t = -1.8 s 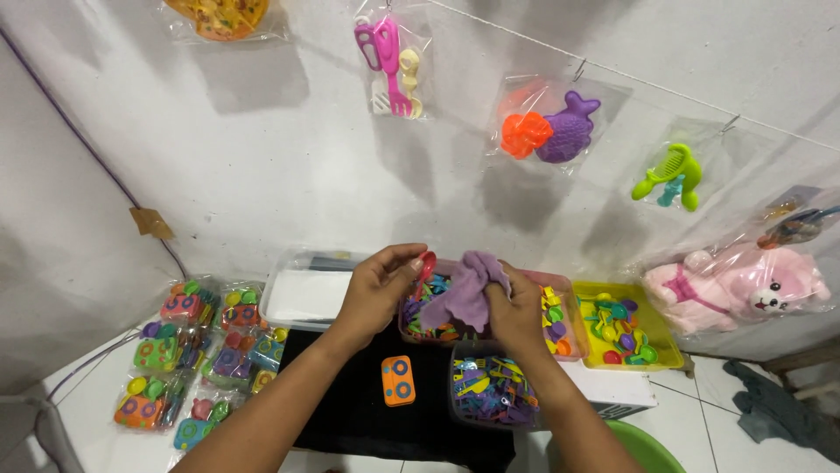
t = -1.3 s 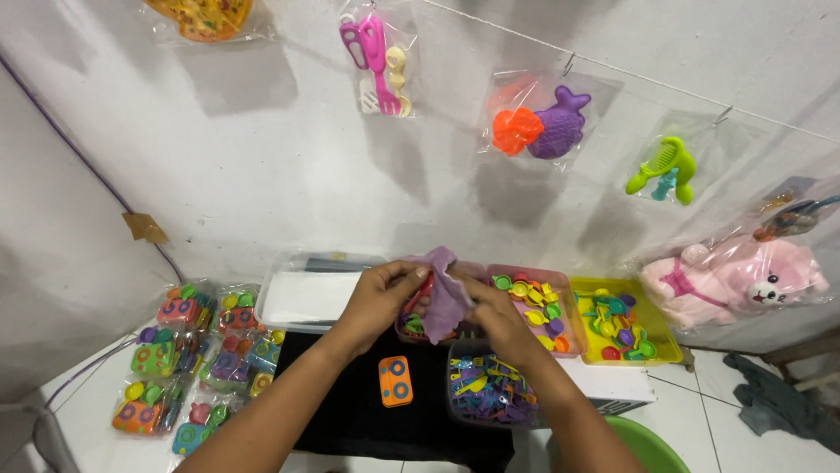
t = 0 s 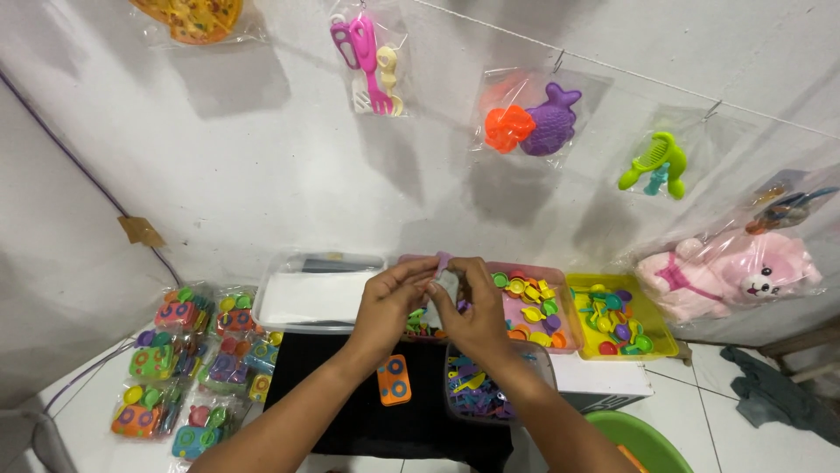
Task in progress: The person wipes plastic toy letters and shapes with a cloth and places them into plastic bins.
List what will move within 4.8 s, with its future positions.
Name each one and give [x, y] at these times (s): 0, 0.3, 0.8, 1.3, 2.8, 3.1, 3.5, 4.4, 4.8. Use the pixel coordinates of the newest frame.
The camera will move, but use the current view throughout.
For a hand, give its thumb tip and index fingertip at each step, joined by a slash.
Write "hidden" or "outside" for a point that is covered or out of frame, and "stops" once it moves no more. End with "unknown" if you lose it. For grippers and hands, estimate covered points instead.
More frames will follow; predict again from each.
purple cloth: [444, 289] [444, 291] [432, 267] [437, 289] [455, 297] [454, 297] [449, 305] [449, 290] [429, 315]
left hand: [420, 289]/[438, 259] [430, 294]/[442, 258] [414, 283]/[419, 253] [429, 294]/[441, 262] [439, 294]/[438, 262] [442, 295]/[442, 260] [444, 293]/[440, 260] [430, 274]/[420, 263] [438, 282]/[431, 270]
right hand: [429, 283]/[442, 269] [451, 266]/[454, 275] [443, 279]/[438, 254] [430, 282]/[445, 274] [455, 271]/[459, 264] [445, 274]/[452, 265] [449, 278]/[453, 268] [462, 275]/[463, 266] [437, 286]/[430, 285]

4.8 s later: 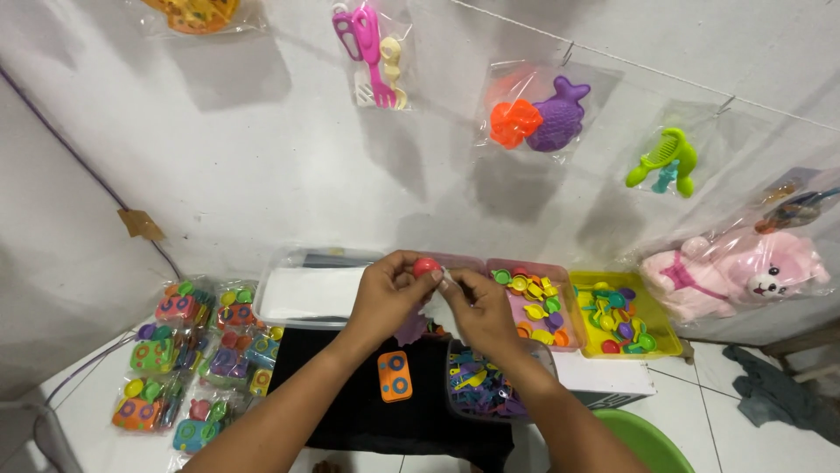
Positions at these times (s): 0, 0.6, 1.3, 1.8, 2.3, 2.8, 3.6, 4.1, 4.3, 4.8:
purple cloth: [430, 311] [441, 303] [429, 295] [436, 287] [435, 280] [434, 274] [448, 263] [437, 279] stops
red toy frying pan: [425, 268] [423, 277] [431, 247] [449, 246] [439, 241] [449, 242] [446, 249] [444, 252] stops
left hand: [440, 278]/[433, 266] [435, 282]/[435, 276] [426, 262]/[428, 261] [425, 271]/[437, 284] [418, 249]/[445, 262] [427, 265]/[446, 291] [422, 250]/[448, 247] [436, 260]/[432, 297] [437, 267]/[438, 284] [442, 272]/[445, 268]
right hand: [439, 282]/[431, 281] [436, 286]/[437, 284] [429, 287]/[426, 275] [446, 267]/[450, 265] [434, 278]/[431, 260] [446, 263]/[449, 257] [441, 273]/[452, 264] [451, 265]/[457, 260] [450, 271]/[457, 259] [446, 276]/[459, 259]

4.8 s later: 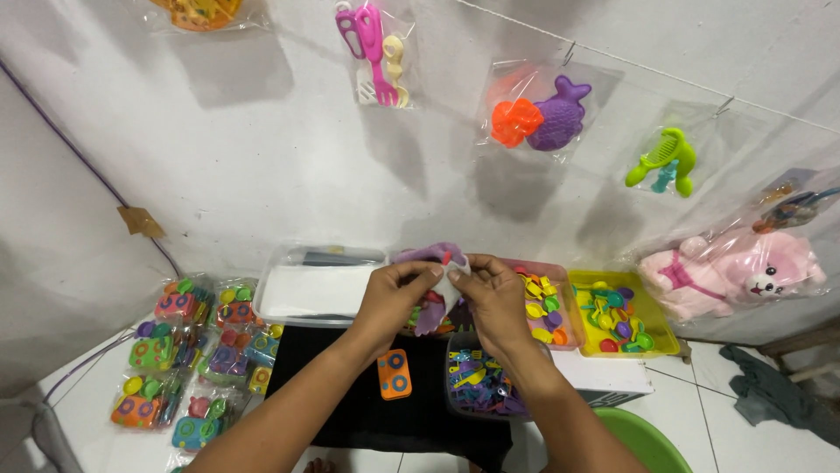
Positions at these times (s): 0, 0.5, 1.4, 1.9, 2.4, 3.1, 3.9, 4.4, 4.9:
purple cloth: [440, 281] [444, 277] [449, 276] [432, 267] [446, 254] [467, 287] [573, 272] [588, 263] [584, 254]
red toy frying pan: [446, 256] [437, 250] [443, 265] [424, 264] [437, 271] [420, 260] [381, 368] [375, 362] [368, 357]
left hand: [443, 271]/[446, 267] [443, 277]/[437, 255] [452, 284]/[445, 257] [428, 259]/[431, 269] [444, 284]/[446, 254] [421, 271]/[421, 247] [373, 355]/[372, 360] [486, 288]/[482, 283] [502, 281]/[501, 283]
right hand: [447, 275]/[459, 258] [465, 256]/[450, 254] [464, 256]/[454, 263] [439, 278]/[440, 293] [463, 266]/[452, 272] [501, 250]/[488, 247] [628, 255]/[615, 243] [609, 254]/[604, 252] [590, 236]/[585, 228]

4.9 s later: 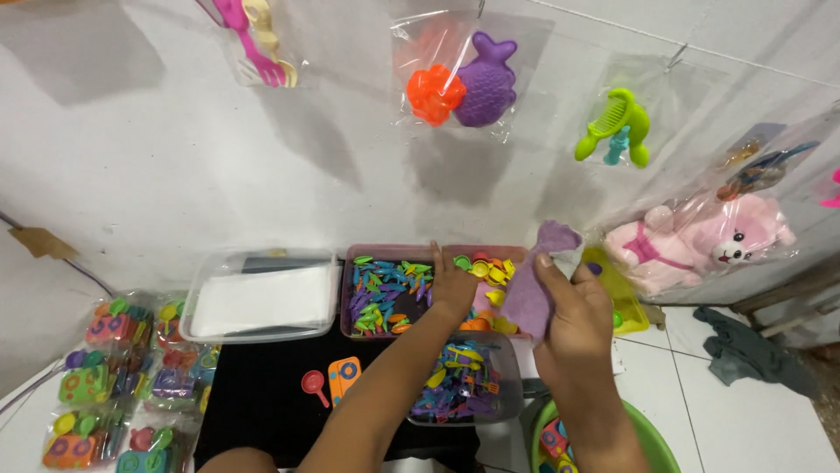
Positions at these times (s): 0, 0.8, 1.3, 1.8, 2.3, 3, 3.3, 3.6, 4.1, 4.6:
purple cloth: [538, 279] [518, 272] [391, 306] [381, 372] [413, 320] [378, 363] [391, 360] [381, 336] [384, 330] [389, 353]
green toy pot: [462, 263] [425, 258] [377, 296] [360, 361] [312, 326] [367, 330] [362, 353] [344, 332] [349, 313] [359, 334]
left hand: [466, 289]/[465, 290] [427, 243]/[429, 260] [384, 274]/[384, 284] [365, 360]/[378, 341] [299, 299]/[321, 334] [375, 342]/[377, 303] [373, 356]/[379, 331] [355, 340]/[363, 317] [362, 324]/[367, 290] [368, 342]/[381, 304]
right hand: [543, 258]/[539, 246] [535, 276]/[533, 262] [406, 315]/[388, 307] [402, 325]/[405, 336] [424, 307]/[426, 298] [389, 321]/[391, 309] [397, 320]/[392, 294] [401, 312]/[391, 297] [398, 323]/[382, 304] [406, 301]/[391, 298]

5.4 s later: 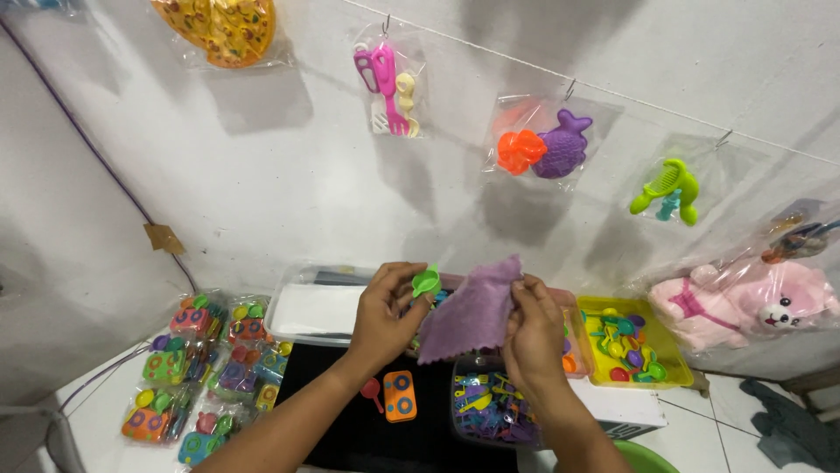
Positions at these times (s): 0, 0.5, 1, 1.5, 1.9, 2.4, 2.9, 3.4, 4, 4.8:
purple cloth: [472, 311] [458, 307] [471, 312] [473, 306] [471, 303] [470, 303] [459, 306] [465, 304] [470, 291] [472, 297]
green toy pot: [425, 282] [442, 288] [460, 295] [466, 302] [470, 305] [461, 300] [454, 310] [465, 307] [456, 306] [440, 288]
left hand: [433, 298]/[427, 267] [452, 316]/[453, 312] [466, 319]/[470, 307] [465, 320]/[469, 308] [468, 325]/[475, 317] [466, 326]/[467, 309] [452, 326]/[458, 324] [459, 321]/[465, 311] [462, 322]/[458, 289] [443, 303]/[435, 269]
right hand: [515, 288]/[515, 286] [464, 302]/[473, 284] [478, 292]/[470, 288] [480, 294]/[481, 286] [484, 295]/[470, 290] [475, 295]/[478, 285] [468, 300]/[472, 303] [480, 292]/[475, 276] [475, 291]/[476, 288] [482, 292]/[485, 281]

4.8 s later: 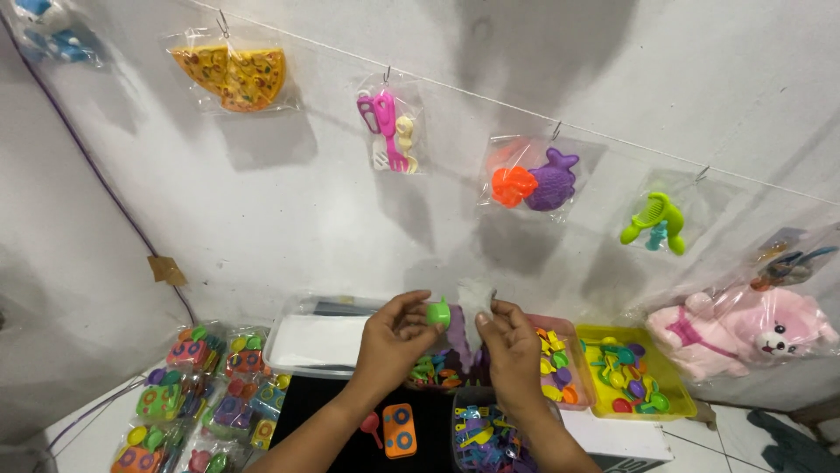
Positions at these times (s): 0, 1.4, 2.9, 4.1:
purple cloth: [469, 322] [491, 315] [456, 337] [458, 344]
green toy pot: [437, 314] [430, 315] [466, 349] [449, 336]
left hand: [440, 328]/[433, 296] [440, 329]/[429, 305] [470, 368]/[467, 362] [460, 351]/[456, 319]
right hand: [479, 317]/[481, 306] [506, 319]/[516, 307] [468, 326]/[474, 325] [463, 331]/[469, 329]

